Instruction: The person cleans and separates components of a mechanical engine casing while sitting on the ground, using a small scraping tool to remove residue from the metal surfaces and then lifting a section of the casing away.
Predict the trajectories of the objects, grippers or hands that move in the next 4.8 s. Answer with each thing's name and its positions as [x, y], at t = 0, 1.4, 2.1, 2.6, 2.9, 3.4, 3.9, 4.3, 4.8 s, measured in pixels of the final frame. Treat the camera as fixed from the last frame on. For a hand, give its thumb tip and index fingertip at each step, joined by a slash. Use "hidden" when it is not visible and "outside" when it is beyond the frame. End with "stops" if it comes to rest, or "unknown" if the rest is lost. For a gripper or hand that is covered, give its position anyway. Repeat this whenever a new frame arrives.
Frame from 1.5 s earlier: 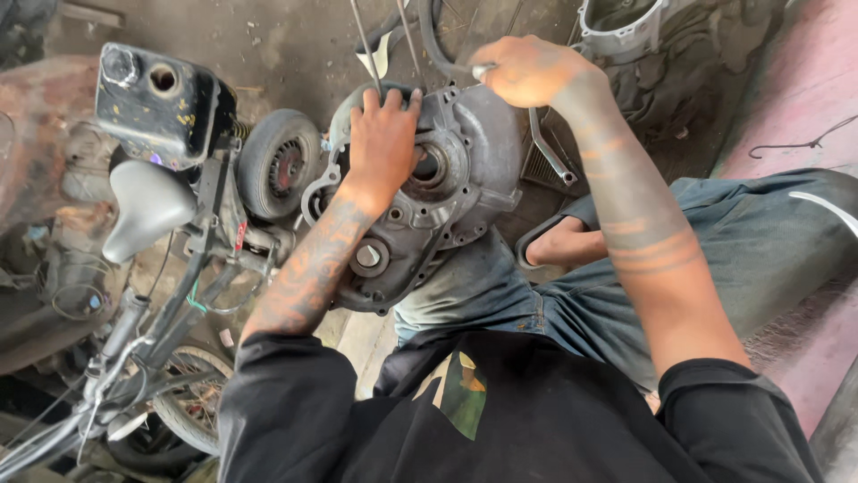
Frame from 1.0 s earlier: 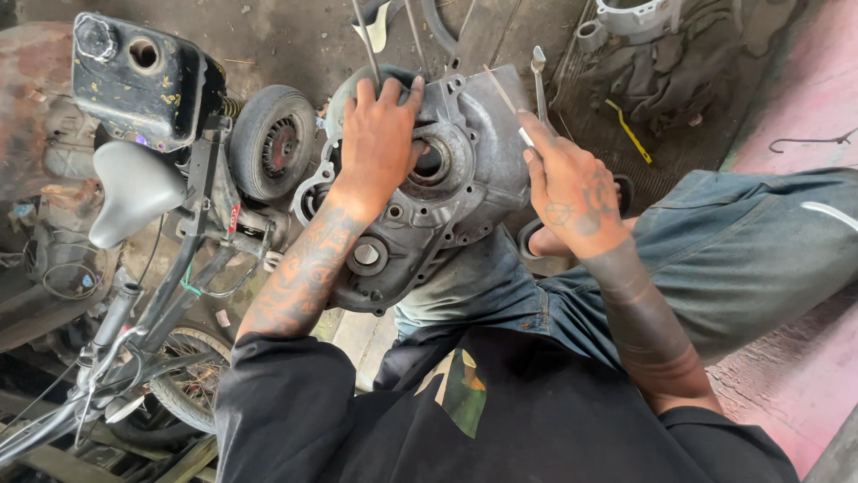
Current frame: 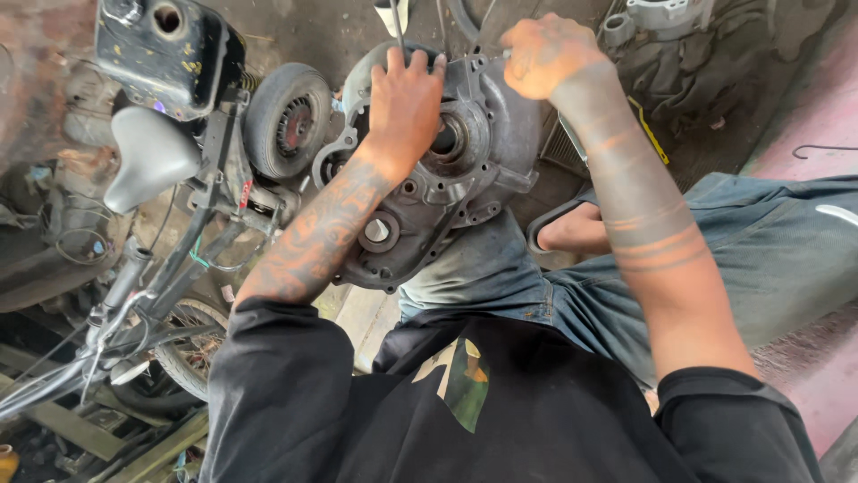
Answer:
thin metal file with white handle: [509, 55] [534, 104] [534, 99] [526, 44] [535, 94] [530, 96] [508, 52] [562, 92] [520, 57]
right hand: [514, 58]/[506, 55] [539, 141]/[532, 96] [540, 134]/[532, 97] [530, 57]/[518, 28] [543, 126]/[533, 84] [536, 131]/[528, 88] [512, 58]/[499, 45] [570, 116]/[560, 79] [534, 69]/[540, 72]

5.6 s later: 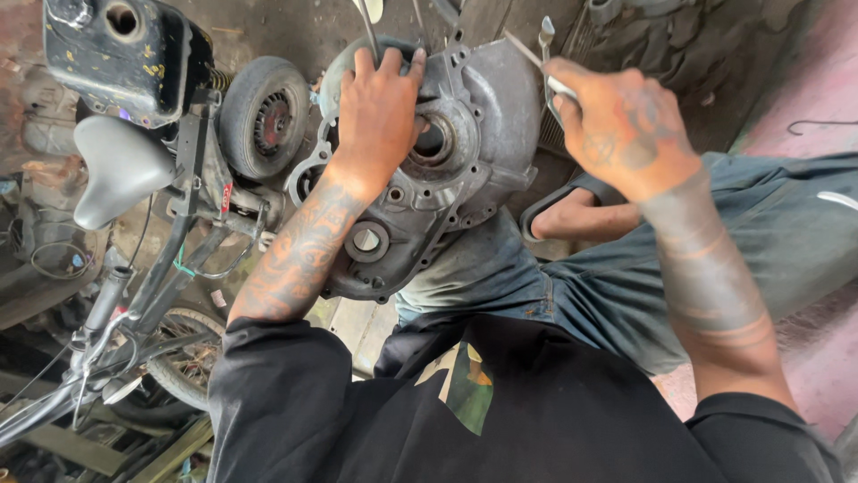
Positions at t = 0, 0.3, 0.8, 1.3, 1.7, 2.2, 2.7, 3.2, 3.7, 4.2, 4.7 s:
thin metal file with white handle: [554, 79] [504, 36] [560, 77] [507, 34] [551, 76] [553, 69] [544, 80] [532, 85] [534, 79] [511, 82] [520, 46]
right hand: [564, 104]/[553, 84] [512, 46]/[497, 33] [578, 104]/[560, 74] [508, 41]/[499, 21] [573, 101]/[549, 71] [555, 75]/[539, 66] [556, 111]/[541, 73] [546, 117]/[533, 84] [548, 108]/[529, 71] [522, 107]/[514, 94] [524, 66]/[511, 35]

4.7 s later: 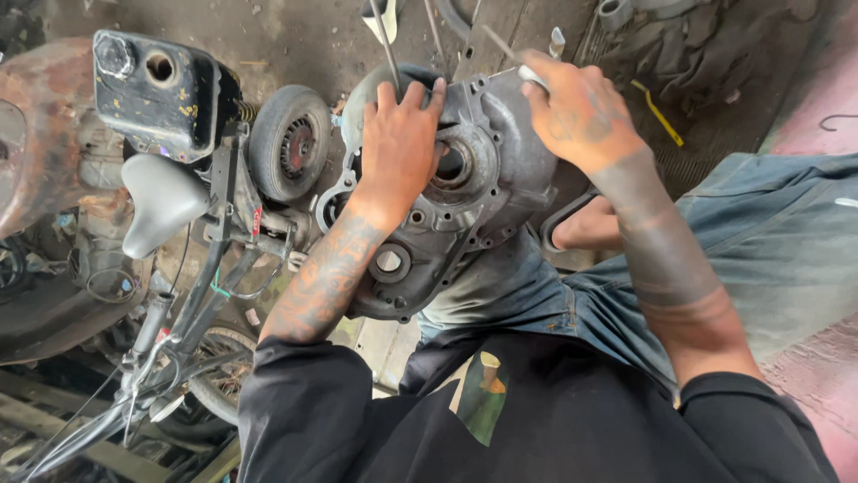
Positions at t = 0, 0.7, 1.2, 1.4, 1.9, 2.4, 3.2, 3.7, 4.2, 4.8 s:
thin metal file with white handle: [526, 70] [536, 86] [567, 120] [607, 108] [542, 97] [560, 94] [622, 38] [640, 65] [576, 99] [630, 71]
left hand: [444, 147]/[441, 79] [448, 147]/[444, 78] [443, 143]/[436, 73] [443, 148]/[436, 81] [442, 145]/[435, 77] [444, 148]/[441, 76] [440, 149]/[437, 80] [438, 155]/[431, 81] [395, 119]/[312, 33] [326, 245]/[308, 173]
right hand: [531, 89]/[516, 60] [546, 110]/[531, 84] [572, 135]/[562, 105] [613, 133]/[605, 89] [552, 128]/[540, 93] [574, 115]/[554, 92] [634, 61]/[615, 20] [652, 77]/[639, 71] [539, 120]/[555, 113] [574, 122]/[590, 46]

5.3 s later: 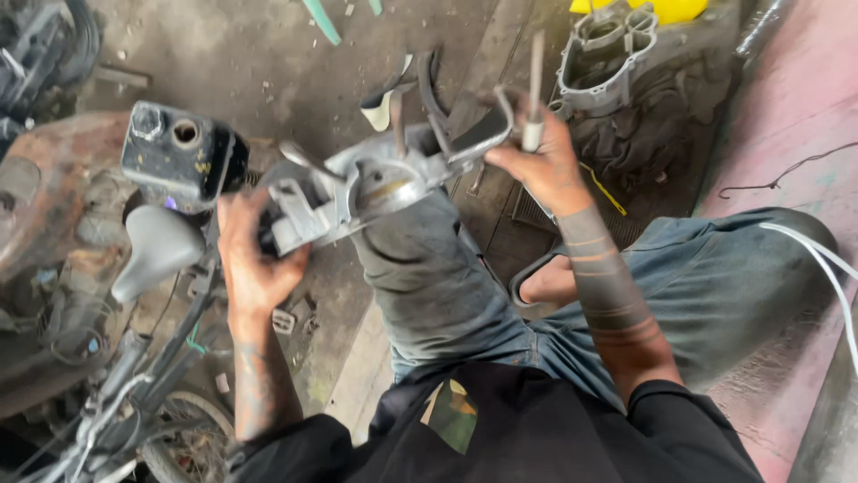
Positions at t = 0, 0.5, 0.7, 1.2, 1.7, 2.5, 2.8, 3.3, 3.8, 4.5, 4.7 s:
grey metal engine crankcase half: [386, 181] [353, 193] [370, 195] [385, 205] [384, 205] [380, 213] [380, 214] [382, 213] [379, 211] [375, 202] [373, 199]
thin metal file with white handle: [534, 123] [498, 139] [499, 151] [517, 222] [506, 200] [478, 230] [473, 224] [479, 216] [470, 217] [470, 218] [446, 182]
left hand: [297, 242]/[280, 192] [323, 256]/[232, 147] [372, 213]/[343, 168] [373, 217]/[365, 192] [383, 219]/[373, 191] [386, 236]/[376, 217] [389, 236]/[377, 216] [388, 237]/[377, 218] [386, 234]/[375, 215] [375, 222]/[366, 204] [373, 219]/[363, 201]
right hand: [485, 157]/[495, 92] [459, 161]/[468, 106] [467, 169]/[483, 116] [518, 250]/[516, 204] [512, 230]/[503, 185] [490, 258]/[474, 220] [482, 253]/[468, 222] [492, 249]/[475, 212] [483, 249]/[463, 210] [479, 247]/[462, 208] [460, 217]/[441, 176]

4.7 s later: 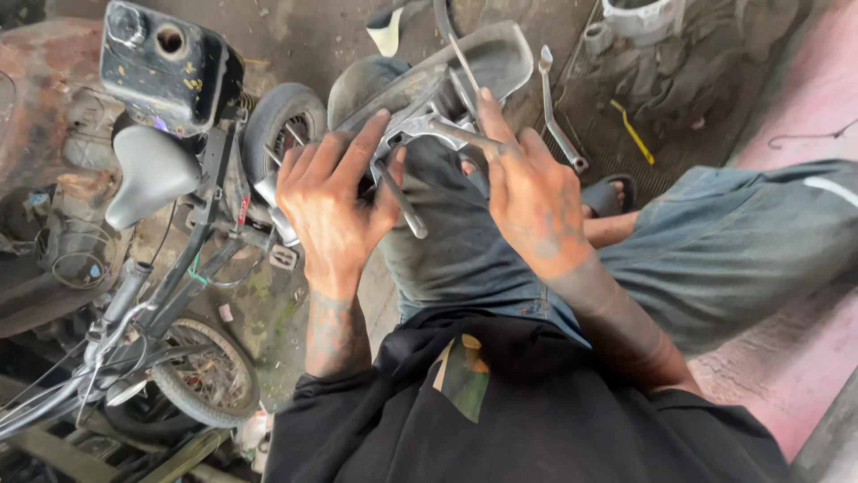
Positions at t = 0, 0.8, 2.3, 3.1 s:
grey metal engine crankcase half: [399, 118] [391, 119] [369, 124] [372, 127]
thin metal file with white handle: [485, 105] [491, 105] [528, 124] [510, 91]
left hand: [398, 144]/[387, 120] [385, 141]/[370, 111] [349, 146]/[337, 117] [351, 146]/[341, 117]
right hand: [496, 149]/[480, 96] [503, 154]/[490, 90] [547, 164]/[529, 111] [532, 105]/[494, 80]

